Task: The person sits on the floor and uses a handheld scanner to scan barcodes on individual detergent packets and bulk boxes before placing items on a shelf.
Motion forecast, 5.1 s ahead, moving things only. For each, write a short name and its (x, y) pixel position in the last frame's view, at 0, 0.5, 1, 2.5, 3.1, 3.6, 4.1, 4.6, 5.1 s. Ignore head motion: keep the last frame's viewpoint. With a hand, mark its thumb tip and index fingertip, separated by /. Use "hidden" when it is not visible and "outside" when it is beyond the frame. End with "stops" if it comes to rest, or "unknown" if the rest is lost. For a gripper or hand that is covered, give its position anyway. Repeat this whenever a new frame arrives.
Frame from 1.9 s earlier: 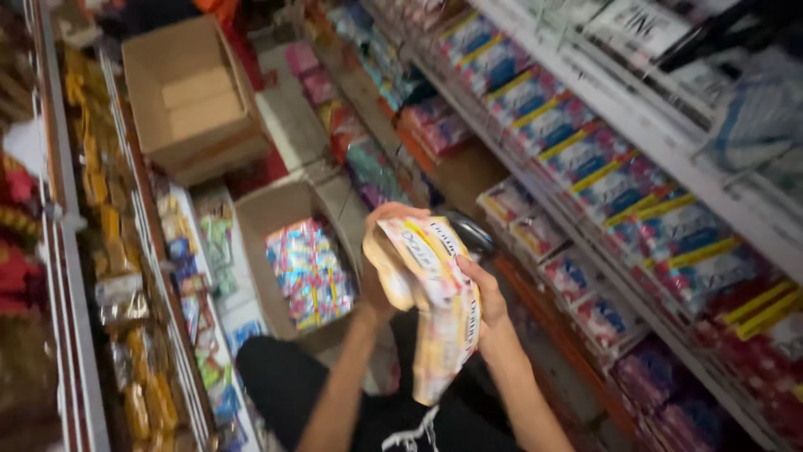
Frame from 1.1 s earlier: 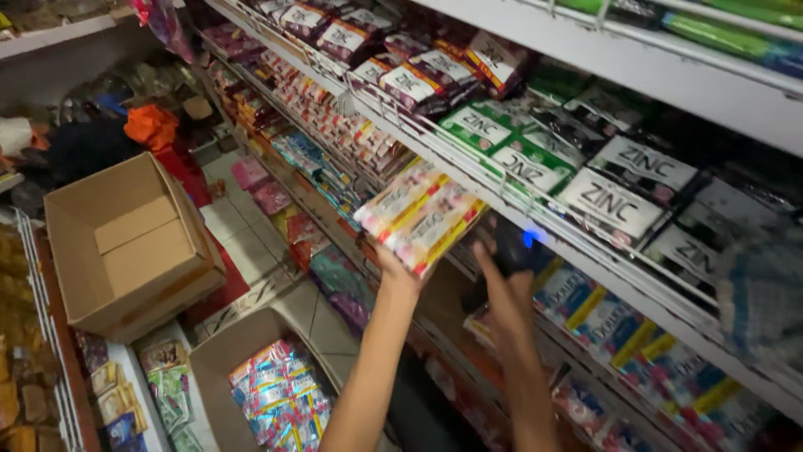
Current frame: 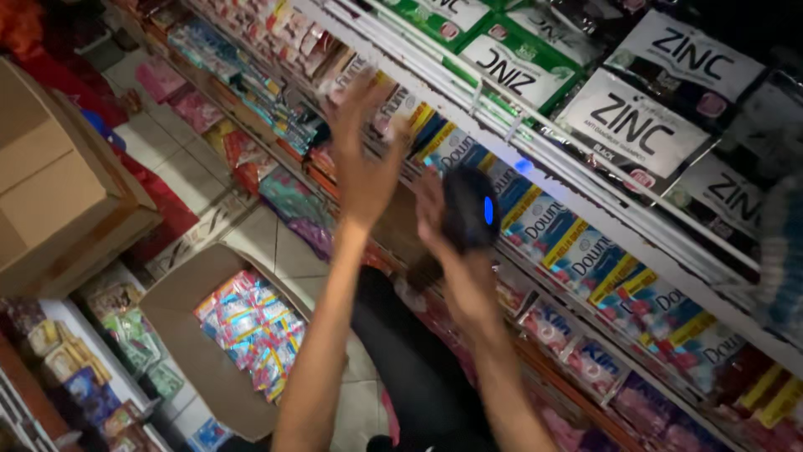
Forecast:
black handheld barcode scanner: (468, 210) (397, 317) (295, 370) (269, 361) (267, 414) (357, 405) outside outside outside
blue Downy sachet strip: hidden hidden (262, 407) (285, 394) outside outside outside outside outside
left hand: (404, 126)/(375, 79) (410, 172)/(388, 131) (279, 391)/(268, 392) (281, 410)/(262, 399) (231, 451)/(194, 448) outside outside outside outside
right hand: (420, 230)/(432, 187) (367, 343)/(365, 321) (290, 391)/(304, 392) (264, 385)/(268, 377) (292, 442)/(261, 416) outside/(333, 432) outside outside outside

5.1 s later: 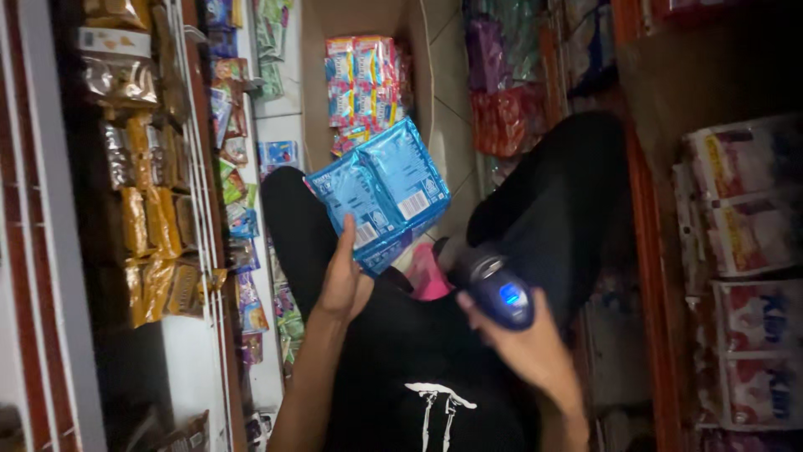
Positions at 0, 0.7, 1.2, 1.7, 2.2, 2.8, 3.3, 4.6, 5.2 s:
black handheld barcode scanner: (498, 289) (457, 320) (471, 340) (518, 283) (519, 233) (479, 297) (448, 326) (482, 287) (483, 276)
blue Downy sachet strip: (379, 195) (416, 196) (406, 196) (404, 166) (415, 203) (389, 209) (382, 210) (401, 221) (412, 245)
left hand: (348, 221)/(378, 202) (384, 215)/(409, 198) (367, 208)/(406, 192) (325, 168)/(394, 151) (361, 216)/(410, 195) (346, 221)/(378, 202) (335, 205)/(371, 187) (360, 228)/(397, 213) (342, 224)/(402, 210)
right hand: (469, 298)/(482, 300) (431, 332)/(444, 338) (442, 350)/(461, 360) (473, 298)/(504, 267) (469, 241)/(490, 234) (451, 315)/(464, 316) (429, 339)/(443, 337) (457, 305)/(472, 313) (457, 288)/(482, 258)

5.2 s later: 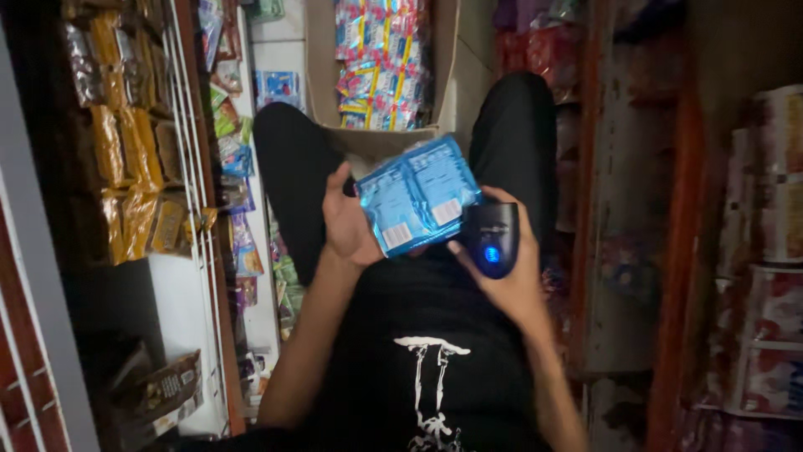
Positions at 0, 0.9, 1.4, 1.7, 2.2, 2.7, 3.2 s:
black handheld barcode scanner: (491, 237) (468, 259) (501, 239) (518, 245) (460, 306) (519, 249) (539, 227)
blue Downy sachet strip: (418, 196) (407, 190) (415, 203) (417, 218) (417, 209) (425, 217) (410, 217)
left hand: (344, 163)/(412, 155) (366, 184)/(405, 169) (318, 190)/(400, 173) (317, 187)/(411, 173) (330, 173)/(407, 163) (347, 167)/(417, 172) (337, 200)/(362, 228)
right hand: (460, 247)/(492, 219) (444, 274)/(459, 279) (457, 248)/(483, 214) (484, 255)/(495, 251) (454, 322)/(463, 315) (477, 262)/(500, 243) (488, 236)/(514, 226)

